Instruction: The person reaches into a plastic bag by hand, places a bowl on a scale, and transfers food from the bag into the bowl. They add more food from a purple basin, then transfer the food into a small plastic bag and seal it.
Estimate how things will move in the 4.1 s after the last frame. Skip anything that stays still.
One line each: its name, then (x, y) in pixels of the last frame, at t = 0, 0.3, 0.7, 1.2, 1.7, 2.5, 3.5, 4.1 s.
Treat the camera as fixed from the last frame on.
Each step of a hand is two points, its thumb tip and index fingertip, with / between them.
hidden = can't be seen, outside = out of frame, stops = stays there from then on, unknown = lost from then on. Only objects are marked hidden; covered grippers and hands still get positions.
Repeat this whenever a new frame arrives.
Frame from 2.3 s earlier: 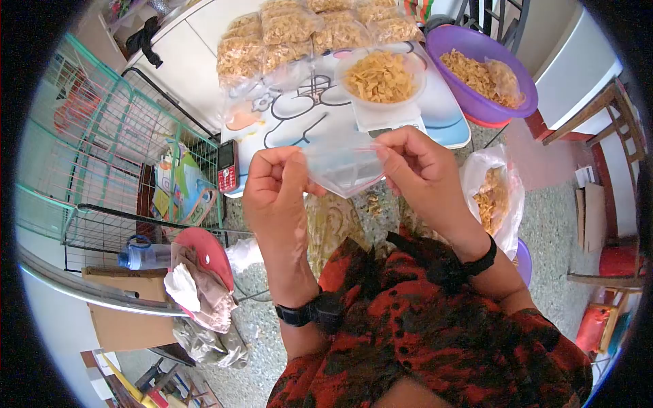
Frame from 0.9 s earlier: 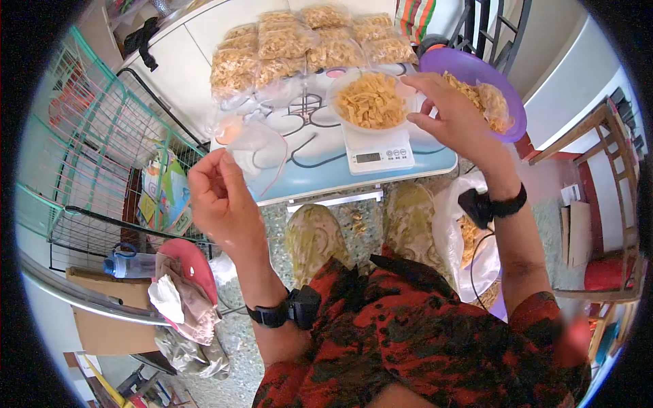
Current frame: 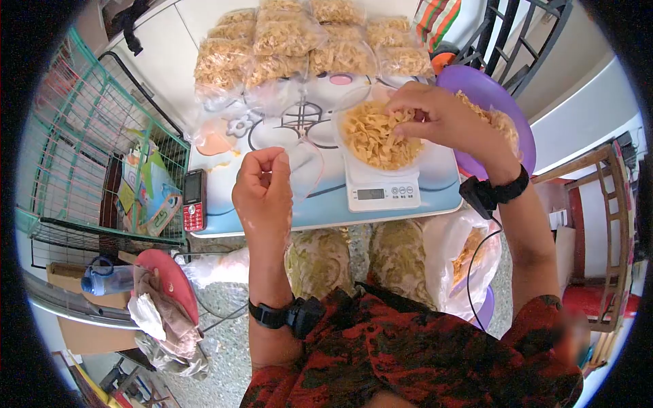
small clear zip bag: (301, 168) (301, 167) (302, 169) (303, 168) (303, 168) (281, 189) (232, 181) (274, 165)
handful of yellow food strips: (398, 120) (406, 101) (413, 83) (409, 93) (391, 82) (284, 178) (231, 184) (276, 173)
left hand: (283, 154)/(281, 156) (284, 151)/(284, 153) (283, 153)/(284, 155) (285, 152)/(287, 157) (275, 152)/(278, 156) (257, 165)/(263, 166) (196, 178)/(201, 176) (245, 160)/(246, 163)
right hand: (402, 134)/(394, 112) (409, 106)/(403, 95) (425, 82)/(414, 78) (418, 90)/(409, 86) (408, 90)/(396, 74) (297, 197)/(297, 181) (412, 88)/(404, 75) (402, 124)/(397, 96)

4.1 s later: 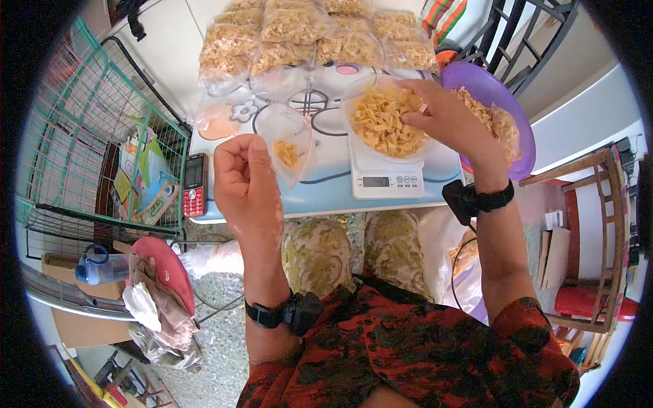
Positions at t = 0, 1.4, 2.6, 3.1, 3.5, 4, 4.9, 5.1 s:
small clear zip bag: (285, 145) (300, 146) (309, 146) (309, 146) (309, 146) (309, 147) (311, 160) (306, 166)
handful of yellow food strips: (287, 153) (295, 149) (300, 148) (299, 146) (300, 147) (299, 147) hidden hidden
handful of yellow food strips: hidden (388, 115) (423, 83) (417, 105) (404, 105) (411, 106) (320, 137) (308, 143)
left hand: (255, 139)/(256, 142) (275, 136)/(274, 140) (283, 136)/(284, 140) (284, 136)/(283, 139) (286, 138)/(285, 140) stops
right hand: (411, 113)/(406, 85) (394, 124)/(394, 102) (442, 79)/(436, 71) (416, 108)/(412, 89) (392, 110)/(408, 88) (406, 110)/(409, 98) (321, 136)/(316, 126) (307, 142)/(305, 131)

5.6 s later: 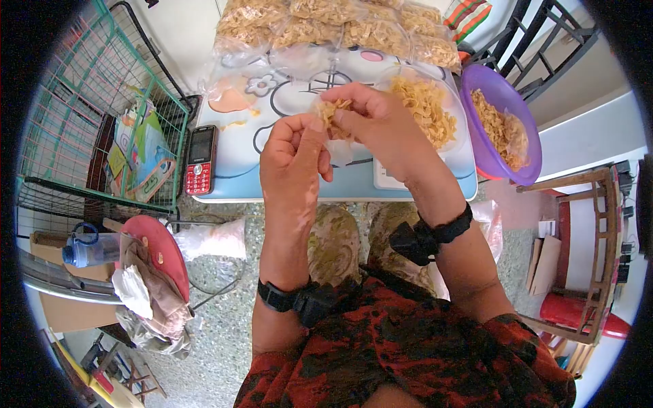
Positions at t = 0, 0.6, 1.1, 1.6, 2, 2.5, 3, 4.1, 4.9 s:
small clear zip bag: (337, 148) (330, 159) (319, 165) (309, 138) (297, 160) (289, 125) (310, 133) (350, 122) (351, 126)
handful of yellow food strips: (333, 115) (326, 152) (316, 145) (305, 136) (296, 168) (284, 131) (299, 135) hidden hidden
handful of yellow food strips: hidden hidden hidden hidden hidden hidden hidden (420, 96) (439, 103)
left hand: (316, 120)/(320, 123) (302, 122)/(304, 124) (298, 121)/(302, 124) (273, 119)/(276, 123) (240, 115)/(251, 119) (271, 129)/(264, 136) (284, 116)/(278, 109) (328, 108)/(323, 114) (321, 107)/(318, 113)
right hand: (338, 117)/(329, 105) (321, 136)/(330, 136) (312, 147)/(319, 146) (328, 120)/(316, 105) (305, 115)/(312, 107) (314, 96)/(322, 100) (357, 150)/(344, 136) (417, 105)/(420, 86) (445, 111)/(442, 94)

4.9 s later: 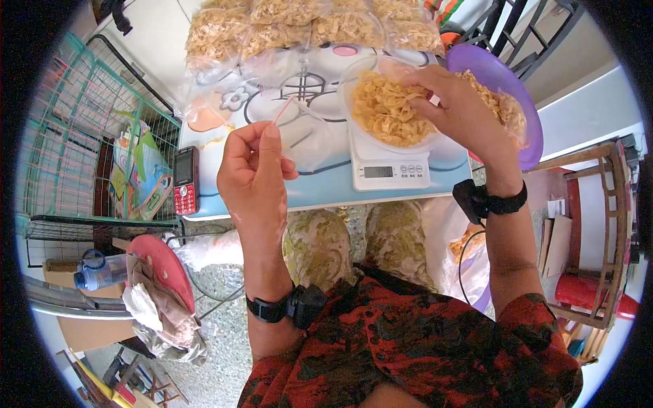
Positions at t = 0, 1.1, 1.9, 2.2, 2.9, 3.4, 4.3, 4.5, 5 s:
small clear zip bag: (305, 137) (304, 138) (309, 135) (299, 138) (289, 178) (276, 150) (260, 166) (279, 160) (285, 154)
handful of yellow food strips: (410, 94) (421, 73) (380, 77) (302, 131) (294, 172) hidden hidden hidden hidden
left hand: (269, 124)/(272, 129) (270, 125)/(274, 130) (277, 123)/(279, 129) (274, 126)/(279, 130) (270, 131)/(272, 132) (251, 137)/(260, 139) (214, 139)/(217, 136) (240, 131)/(240, 126) (250, 122)/(250, 120)
right hand: (418, 102)/(413, 83) (435, 69)/(432, 61) (406, 82)/(399, 66) (326, 142)/(315, 122) (297, 161)/(301, 155) (285, 181)/(278, 169) (430, 124)/(405, 100) (425, 129)/(392, 116) (430, 104)/(422, 91)

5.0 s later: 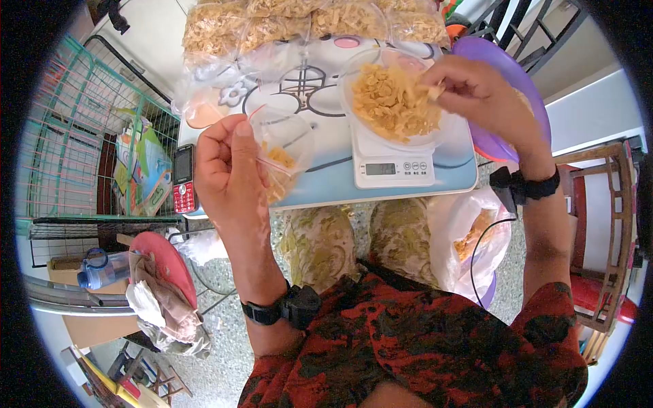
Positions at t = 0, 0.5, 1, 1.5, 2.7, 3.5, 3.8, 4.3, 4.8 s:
small clear zip bag: (280, 154) (287, 155) (290, 153) (294, 150) (293, 168) (266, 167) (265, 166) (260, 148) (286, 140)
handful of yellow food strips: (424, 94) (410, 79) (403, 88) (424, 59) (297, 139) (269, 181) hidden hidden hidden
left hand: (242, 121)/(243, 119) (251, 123)/(253, 122) (256, 123)/(257, 123) (258, 122)/(261, 122) (265, 129)/(270, 126) (233, 139)/(243, 138) (232, 141)/(241, 140) (219, 139)/(217, 126) (259, 126)/(253, 113)
right hand: (435, 100)/(426, 86) (408, 84)/(405, 68) (404, 101)/(393, 67) (425, 69)/(420, 50) (313, 150)/(298, 123) (283, 173)/(279, 161) (287, 175)/(277, 166) (434, 112)/(435, 84) (416, 119)/(421, 95)

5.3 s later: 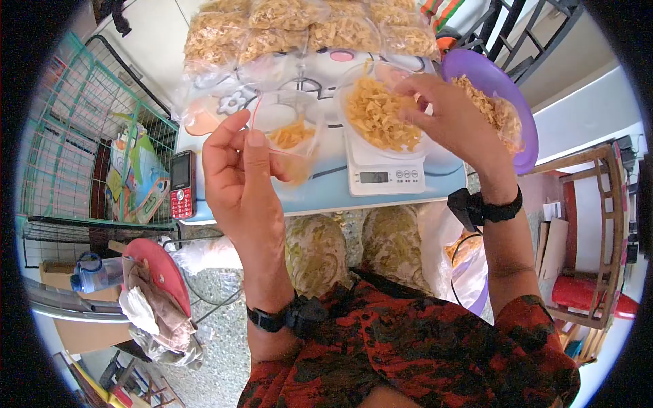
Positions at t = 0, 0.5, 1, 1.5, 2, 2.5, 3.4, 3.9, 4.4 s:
small clear zip bag: (289, 139) (297, 140) (301, 141) (304, 139) (303, 142) (305, 143) (305, 144) (288, 166) (271, 178)
handful of yellow food strips: hidden (389, 111) (415, 87) (398, 120) (418, 100) (415, 81) (335, 106) (287, 142) (281, 134)
left hand: (255, 132)/(245, 115) (259, 134)/(252, 121) (266, 136)/(258, 121) (270, 133)/(263, 119) (268, 135)/(262, 121) (271, 134)/(264, 120) (274, 135)/(270, 121) (263, 142)/(261, 129) (247, 141)/(249, 126)
right hand: (408, 112)/(404, 90) (396, 124)/(381, 101) (415, 96)/(414, 85) (403, 138)/(390, 100) (414, 104)/(412, 89) (427, 79)/(425, 76) (353, 107)/(345, 99) (294, 141)/(289, 135) (273, 145)/(280, 142)

